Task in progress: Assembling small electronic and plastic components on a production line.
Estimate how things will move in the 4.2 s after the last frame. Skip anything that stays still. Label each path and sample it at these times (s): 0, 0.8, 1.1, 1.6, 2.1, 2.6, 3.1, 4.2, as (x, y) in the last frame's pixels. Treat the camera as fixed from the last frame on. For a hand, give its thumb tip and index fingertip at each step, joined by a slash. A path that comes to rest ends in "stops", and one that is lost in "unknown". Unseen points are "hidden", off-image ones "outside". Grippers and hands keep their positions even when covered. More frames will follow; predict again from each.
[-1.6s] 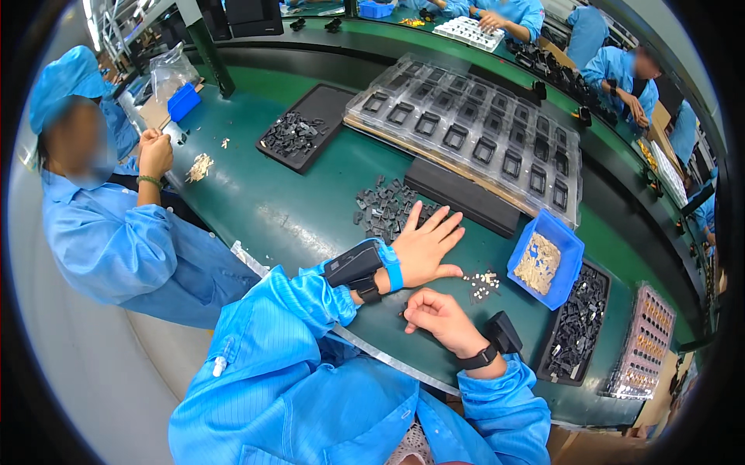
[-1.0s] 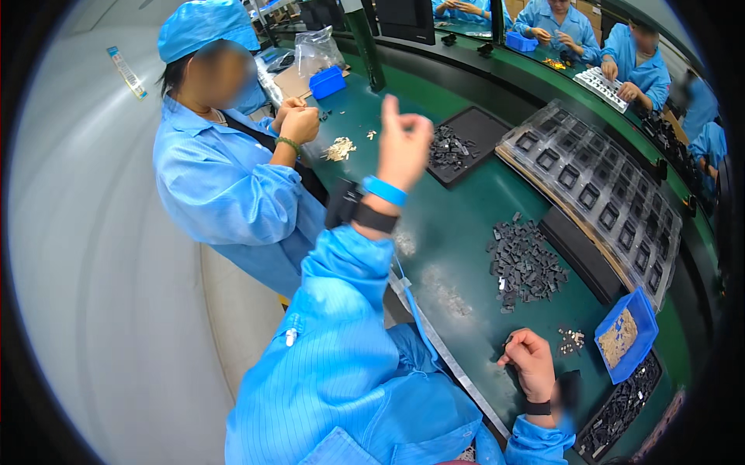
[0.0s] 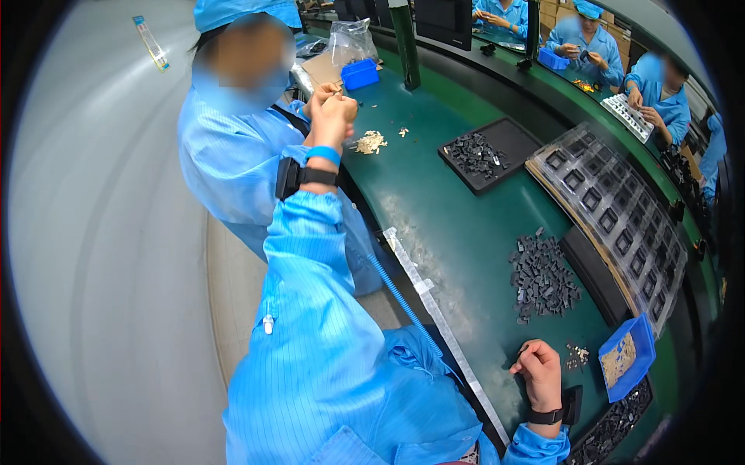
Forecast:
left hand: (344, 103)/(322, 95) (458, 178)/(457, 181) (526, 247)/(522, 247) (527, 250)/(523, 248) (526, 250)/(522, 249) (527, 249)/(523, 249) (527, 249)/(524, 248) (559, 285)/(556, 252)

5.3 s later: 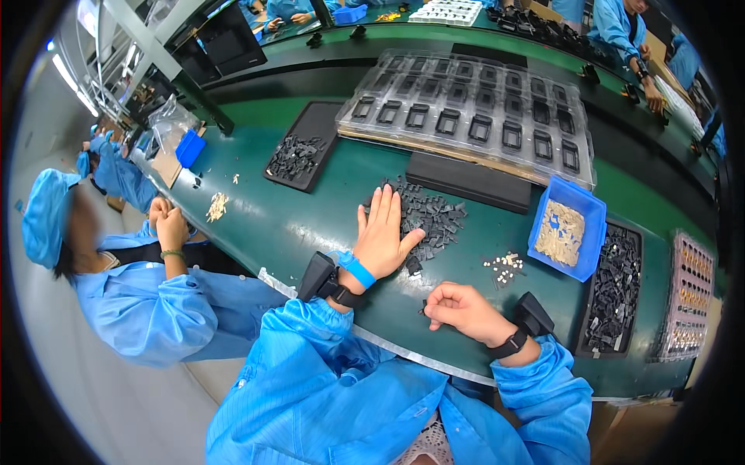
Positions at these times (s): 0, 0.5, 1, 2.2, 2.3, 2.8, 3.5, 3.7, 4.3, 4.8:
small dark plastic clip: (424, 308) (420, 308) (424, 308) (439, 302) stops
left hand: (417, 233)/(392, 193) (425, 268)/(401, 204) (384, 196)/(373, 162) (520, 208)/(520, 156) (529, 215)/(531, 161) (354, 178)/(351, 173) (382, 190)/(375, 189) (394, 199)/(385, 201) (381, 207)/(377, 204) (383, 196)/(376, 195)
right hand: (426, 310)/(427, 310) (424, 312)/(424, 313) (425, 312)/(427, 313) (442, 303)/(445, 303) stops

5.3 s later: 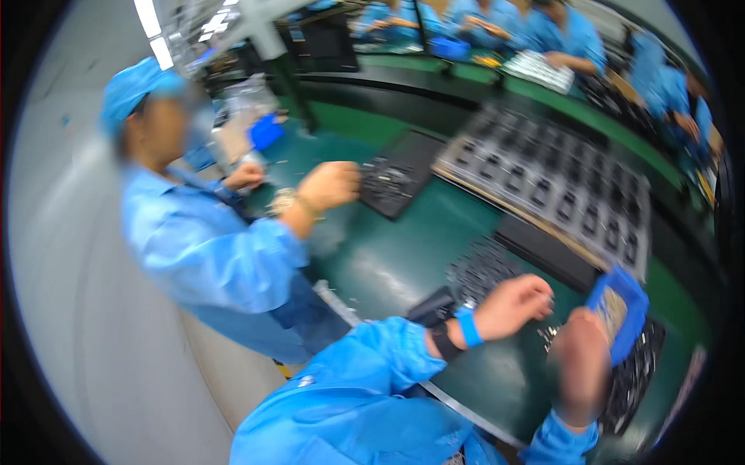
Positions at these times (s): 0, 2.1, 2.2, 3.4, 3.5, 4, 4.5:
left hand: (544, 297)/(550, 294) (531, 320)/(537, 312) (531, 320)/(537, 312) unknown
right hand: (579, 324)/(575, 327) (548, 328)/(553, 329) (548, 327)/(553, 329) (544, 328)/(551, 329) (544, 328)/(551, 330) (544, 327)/(551, 328) (549, 326)/(549, 321)

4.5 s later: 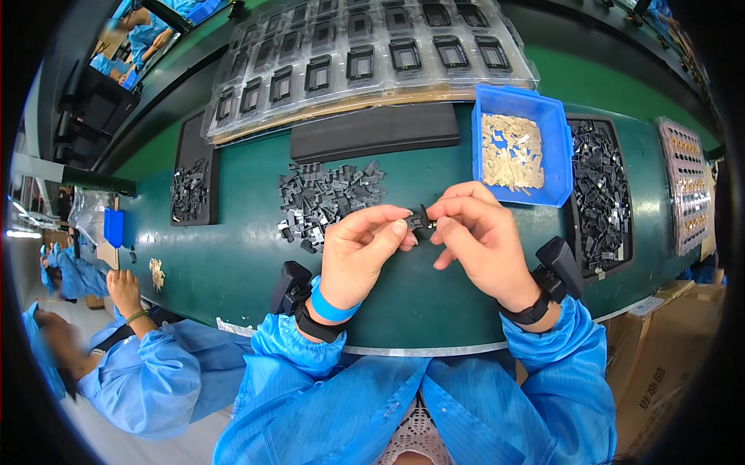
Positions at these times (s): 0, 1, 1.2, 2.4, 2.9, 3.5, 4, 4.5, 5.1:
small dark plastic clip: (417, 222) (417, 227) (417, 226) (423, 235) (434, 230) (620, 179) hidden hidden hidden
left hand: (399, 227)/(405, 214) (400, 232)/(413, 216) (400, 231)/(413, 215) (416, 248)/(413, 210) (419, 245)/(389, 180) (412, 240)/(401, 194) (414, 230)/(406, 190) (415, 240)/(415, 220) (413, 238)/(413, 220)
right hand: (431, 227)/(431, 217) (436, 227)/(425, 236) (436, 226)/(424, 235) (435, 229)/(430, 233) (441, 217)/(438, 221) (618, 183)/(619, 174) (605, 191)/(609, 176) (455, 236)/(455, 224) (429, 233)/(434, 224)

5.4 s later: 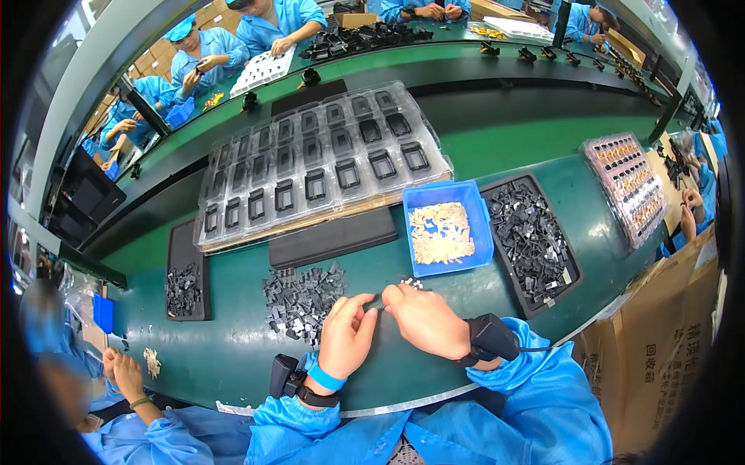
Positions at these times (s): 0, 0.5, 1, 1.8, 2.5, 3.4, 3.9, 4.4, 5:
black and orange adhesive flex strip: (381, 308) (386, 303) (392, 297) (399, 294) (378, 305) (385, 310) (378, 310) (384, 316) (385, 319)
left hand: (373, 313)/(371, 299) (377, 305)/(391, 305) (383, 294)/(390, 297) (388, 302)/(396, 301) (376, 312)/(382, 312) (379, 318)/(379, 318) (367, 310)/(377, 318) (374, 315)/(380, 327) (374, 320)/(383, 336)
right hand: (394, 311)/(391, 300) (388, 312)/(377, 305) (393, 298)/(400, 293) (402, 299)/(410, 300) (388, 308)/(388, 303) (393, 310)/(398, 304) (448, 235)/(445, 227) (396, 314)/(390, 306) (395, 319)/(390, 312)

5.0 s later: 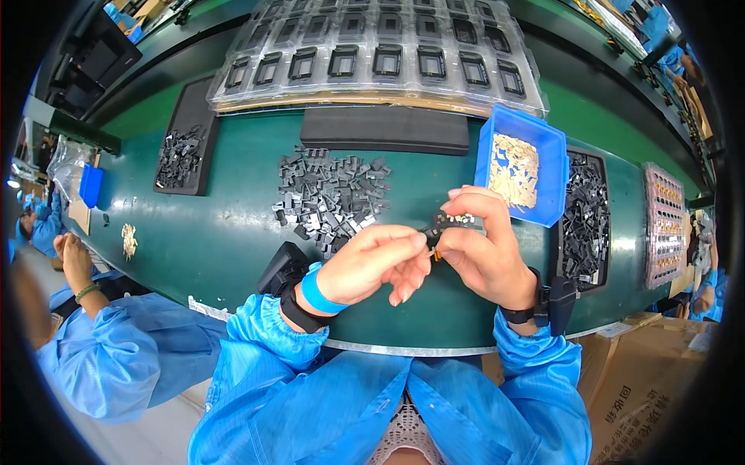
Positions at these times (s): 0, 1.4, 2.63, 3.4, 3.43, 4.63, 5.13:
black and orange adhesive flex strip: (433, 246) (468, 212) (554, 158) (531, 158) (531, 157) (451, 189) (476, 177)
small dark plastic clip: hidden hidden hidden (340, 242) (342, 247) (432, 245) (447, 214)
left hand: (422, 244)/(425, 267) (411, 238)/(405, 234) (315, 221)/(308, 211) (342, 251)/(339, 237) (345, 253)/(341, 239) (428, 235)/(427, 200) (406, 205)/(412, 203)
right hand: (441, 250)/(444, 241) (461, 229)/(469, 225) (546, 167)/(545, 170) (524, 169)/(524, 171) (524, 169)/(524, 171) (436, 251)/(444, 189) (444, 226)/(470, 177)

